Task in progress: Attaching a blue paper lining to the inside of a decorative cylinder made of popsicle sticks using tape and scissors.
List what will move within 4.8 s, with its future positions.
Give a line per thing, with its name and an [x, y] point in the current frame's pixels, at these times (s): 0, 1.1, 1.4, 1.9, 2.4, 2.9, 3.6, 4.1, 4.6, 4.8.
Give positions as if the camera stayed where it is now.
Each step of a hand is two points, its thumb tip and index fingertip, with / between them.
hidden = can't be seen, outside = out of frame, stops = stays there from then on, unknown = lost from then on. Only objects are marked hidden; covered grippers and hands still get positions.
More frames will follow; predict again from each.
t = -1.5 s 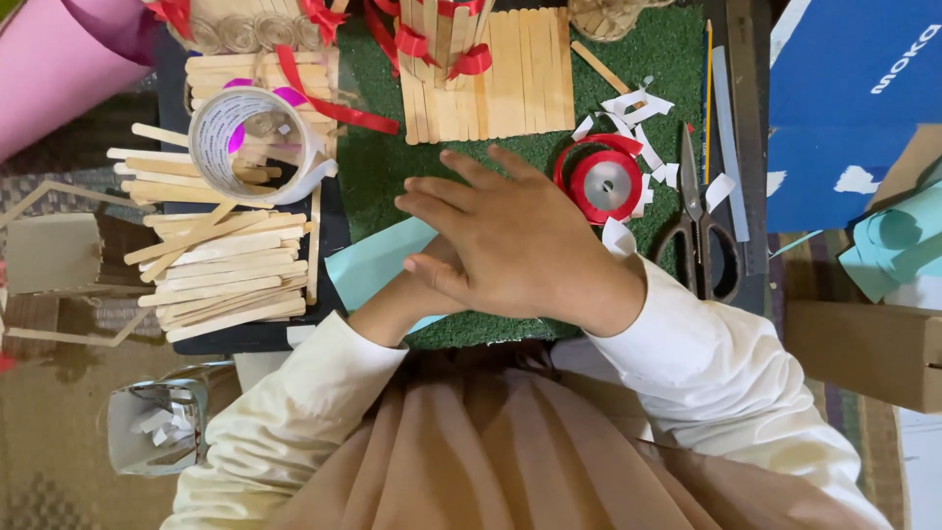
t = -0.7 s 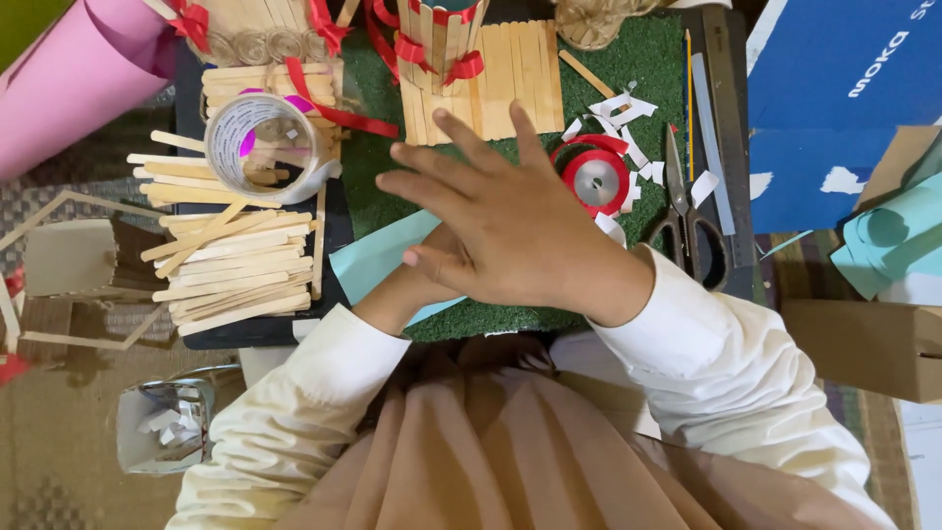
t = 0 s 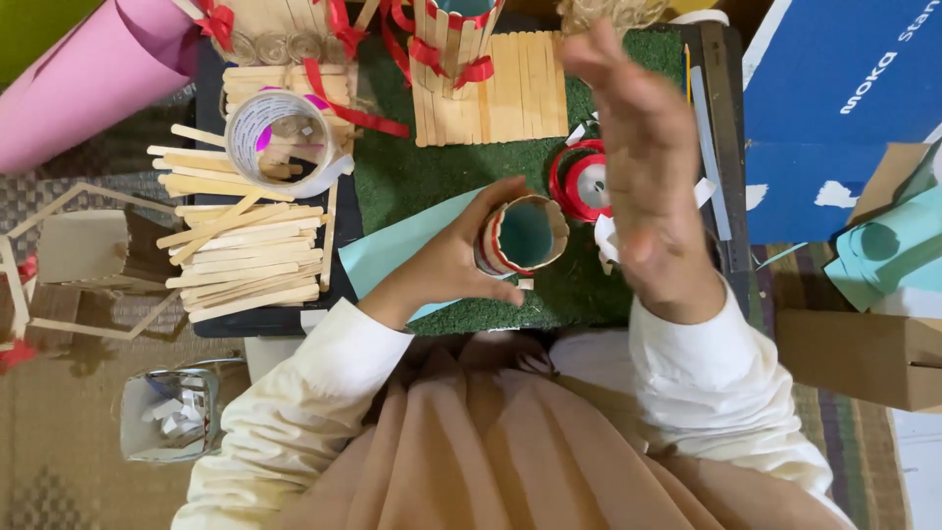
popsicle stick cylinder with red ribbon bands: [521, 236] [594, 274] [573, 254] [572, 248] [559, 244] [542, 230] [520, 260] [434, 284] [447, 291] [456, 289]
light blue paper sheet: [400, 250] [429, 168] [431, 140] [435, 137] [439, 156] [442, 135] [397, 136] [378, 145] [368, 146] [367, 148]
black-handled scissors: [685, 219] [685, 219] [685, 219] [685, 219] [685, 219] [685, 219] [708, 223] [631, 320] [556, 308] [542, 293]
left hand: [519, 310]/[521, 186] [449, 240]/[481, 239] [437, 202]/[497, 194] [451, 203]/[479, 191] [486, 228]/[497, 228] [466, 191]/[500, 179] [435, 205]/[468, 183] [403, 213]/[469, 232] [402, 210]/[463, 209] [390, 222]/[439, 213]
right hand: [634, 248]/[610, 77] [548, 326]/[724, 256] [539, 359]/[699, 247] [663, 403]/[777, 295] [594, 258]/[613, 180] [704, 250]/[734, 234] [706, 278]/[731, 268] [647, 403]/[588, 318] [586, 386]/[521, 305] [560, 380]/[503, 279]

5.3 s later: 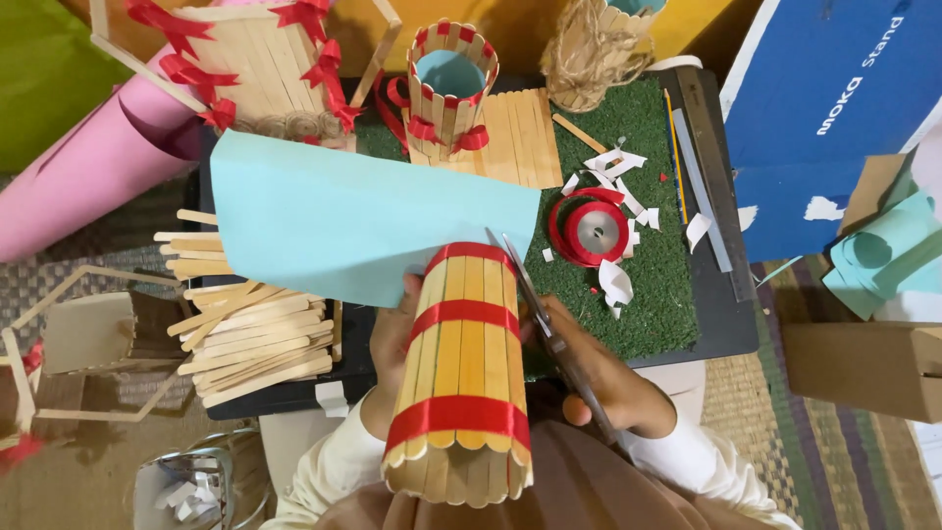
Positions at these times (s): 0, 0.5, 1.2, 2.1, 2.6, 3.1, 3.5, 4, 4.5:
popsicle stick cylinder with red ribbon bands: [461, 371] [475, 394] [475, 384] [487, 379] [484, 380] [474, 386] stops
light blue paper sheet: [365, 221] [366, 230] [363, 222] [373, 223] [368, 220] [383, 216] [374, 213] [372, 203] [368, 198]
black-handled scissors: [548, 331] [555, 349] [554, 346] [553, 341] [557, 344] [565, 353] stops
left hand: [420, 296]/[439, 259] [439, 325]/[450, 289] [425, 308]/[459, 296] [418, 292]/[451, 263] stops
right hand: [584, 432]/[512, 335] [594, 446]/[518, 316] [587, 437]/[519, 309] [601, 422]/[516, 311] [604, 424]/[534, 346] [610, 436]/[533, 314] [595, 438]/[552, 358] [625, 434]/[564, 365] [632, 441]/[579, 370]

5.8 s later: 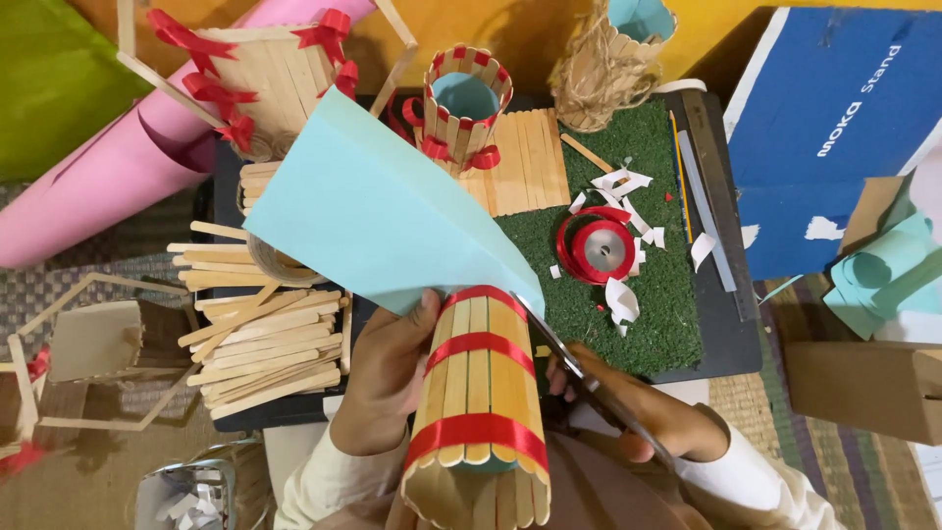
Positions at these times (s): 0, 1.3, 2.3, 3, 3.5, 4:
popsicle stick cylinder with red ribbon bands: [477, 405] [412, 375] [555, 333] [346, 305] [321, 234] [473, 268]
light blue paper sheet: [381, 213] [386, 193] [542, 164] [286, 116] [315, 108] [421, 197]
black-handled scissors: [580, 377] [723, 320] [636, 205] [480, 310] [547, 282] [659, 223]
left hand: [425, 298]/[456, 281] [399, 274]/[418, 281] [482, 322]/[475, 237] [298, 284]/[298, 217] [387, 278]/[352, 228] [472, 330]/[436, 273]
right hand: [650, 445]/[544, 368] [827, 404]/[690, 343] [578, 240]/[579, 235] [526, 410]/[463, 339] [535, 374]/[545, 292] [625, 258]/[612, 245]

